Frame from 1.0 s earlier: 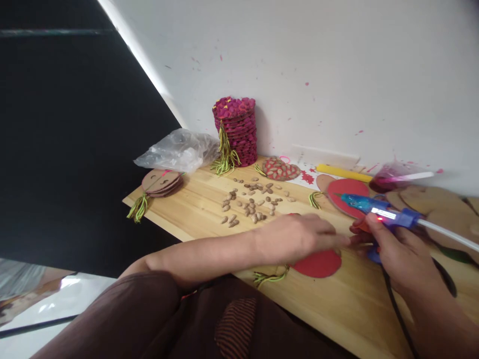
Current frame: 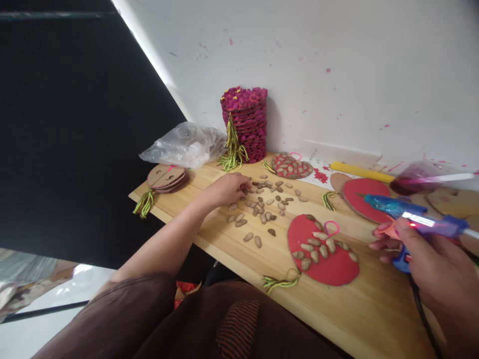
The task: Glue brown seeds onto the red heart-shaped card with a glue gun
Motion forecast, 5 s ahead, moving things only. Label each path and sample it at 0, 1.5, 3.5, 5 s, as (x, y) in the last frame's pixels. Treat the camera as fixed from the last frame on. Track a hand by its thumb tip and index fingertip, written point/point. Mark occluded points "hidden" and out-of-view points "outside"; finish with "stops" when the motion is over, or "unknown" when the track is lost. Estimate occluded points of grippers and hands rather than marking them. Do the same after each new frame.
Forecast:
left hand: (240, 193)/(249, 191) (247, 188)/(250, 189) (246, 183)/(252, 185) (245, 179)/(253, 181)

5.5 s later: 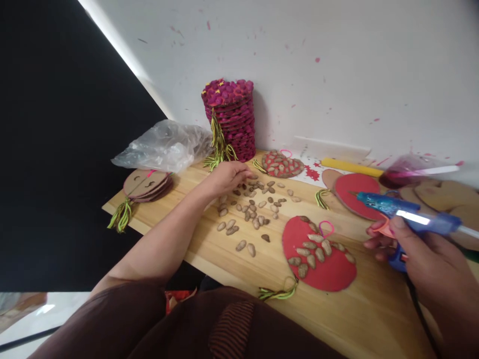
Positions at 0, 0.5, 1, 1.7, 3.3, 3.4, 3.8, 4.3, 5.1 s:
blue glue gun: (408, 215) (406, 216) (410, 217) (409, 218) (413, 219) (413, 219) (416, 225) (415, 229) (398, 253)
dark brown seed: hidden hidden hidden hidden (284, 171) (288, 173) (294, 179) (296, 183) (311, 210)
left hand: (251, 175)/(251, 181) (252, 182)/(255, 184) (253, 186)/(255, 187) (255, 188)/(254, 189) (287, 176)/(279, 173) (290, 176)/(282, 174) (298, 186)/(288, 182) (299, 188)/(291, 185) (312, 211)/(307, 209)
right hand: (382, 217)/(375, 227) (385, 218)/(376, 228) (389, 216)/(378, 229) (391, 218)/(378, 230) (393, 221)/(378, 231) (393, 222)/(377, 230) (394, 229)/(377, 236) (392, 238)/(375, 240) (377, 262)/(363, 263)

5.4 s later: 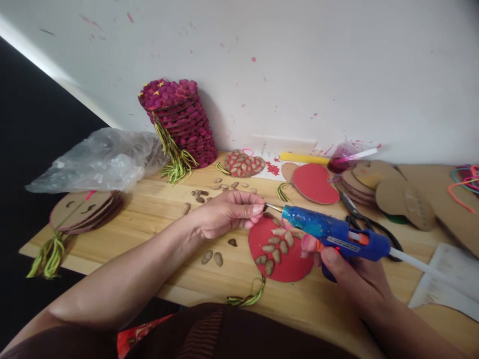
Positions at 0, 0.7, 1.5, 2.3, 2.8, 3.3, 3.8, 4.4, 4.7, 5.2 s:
blue glue gun: (337, 235) (340, 233) (333, 233) (330, 242) (329, 242) (328, 241) (326, 235) (325, 222) (322, 220) (319, 221)
left hand: (263, 210)/(263, 207) (264, 209)/(264, 207) (265, 209)/(263, 207) (264, 205)/(261, 207) (264, 207)/(262, 206) (263, 205)/(261, 205) (262, 202)/(259, 205) (261, 219)/(258, 218) stops
right hand: (322, 248)/(311, 251) (324, 246)/(311, 244) (318, 246)/(308, 245) (314, 254)/(308, 256) (314, 255)/(308, 254) (314, 254)/(314, 258) (313, 249)/(309, 251) (312, 232)/(302, 232) (308, 230)/(294, 223) (304, 230)/(293, 229)

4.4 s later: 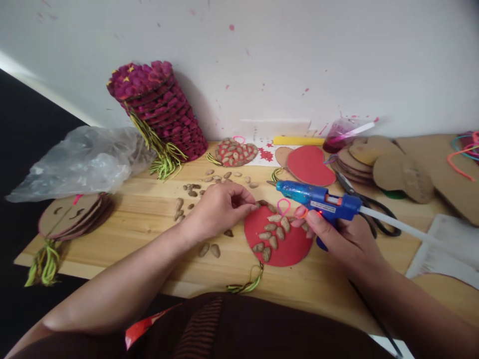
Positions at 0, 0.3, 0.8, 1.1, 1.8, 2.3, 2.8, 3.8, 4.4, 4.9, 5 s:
blue glue gun: (320, 204) (317, 203) (314, 204) stops
right hand: (307, 215)/(297, 217) (302, 214)/(289, 208) (299, 215)/(288, 214) (298, 217)/(288, 216) (298, 217)/(292, 221) (297, 216)/(288, 215) (298, 216)/(286, 212) (297, 217)/(287, 213) (296, 216)/(289, 212) stops

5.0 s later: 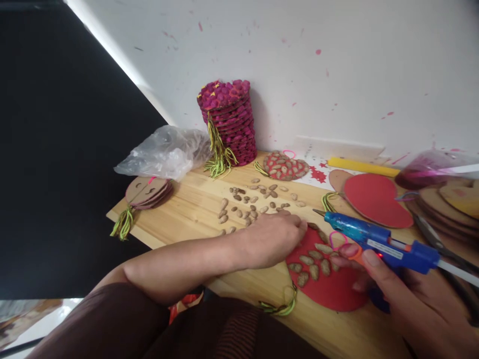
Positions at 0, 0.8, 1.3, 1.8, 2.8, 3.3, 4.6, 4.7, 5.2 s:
blue glue gun: (382, 244) (445, 237) (428, 240) (419, 237) (405, 236) (402, 234) (397, 236) (398, 237) (399, 241)
dark brown seed: hidden (311, 226) (323, 231) (317, 229) (319, 230) stops
left hand: (298, 237)/(300, 235) (299, 228)/(307, 216) (286, 242)/(304, 231) (261, 181)/(263, 183) (289, 248)/(279, 253) (266, 248)/(274, 243) (247, 194)/(252, 198) (247, 202)/(253, 205) (246, 214)/(252, 217)
right hand: (358, 257)/(346, 250) (417, 237)/(390, 243) (407, 242)/(378, 247) (398, 242)/(375, 243) (387, 241)/(366, 244) (382, 240)/(364, 244) (376, 241)/(364, 249) (378, 241)/(362, 248) (383, 246)/(365, 257)

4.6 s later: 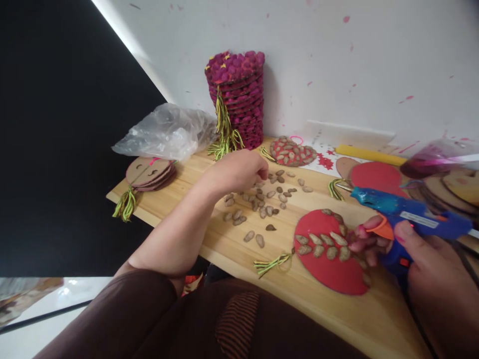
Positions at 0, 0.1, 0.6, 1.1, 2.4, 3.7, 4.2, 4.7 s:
blue glue gun: (410, 216) (412, 217) (413, 220) (429, 219) (433, 211) (433, 210) (433, 211) (438, 212)
left hand: (256, 177)/(261, 182) (256, 185)/(261, 189) (254, 197)/(260, 200) (257, 188)/(262, 192) (260, 188)/(263, 193) (262, 197)/(266, 200) stops
right hand: (389, 221)/(373, 230) (392, 221)/(370, 229) (397, 225)/(374, 237) (407, 223)/(386, 235) (415, 213)/(390, 219) (412, 214)/(389, 220) (412, 214)/(391, 221) (419, 217)/(392, 222)

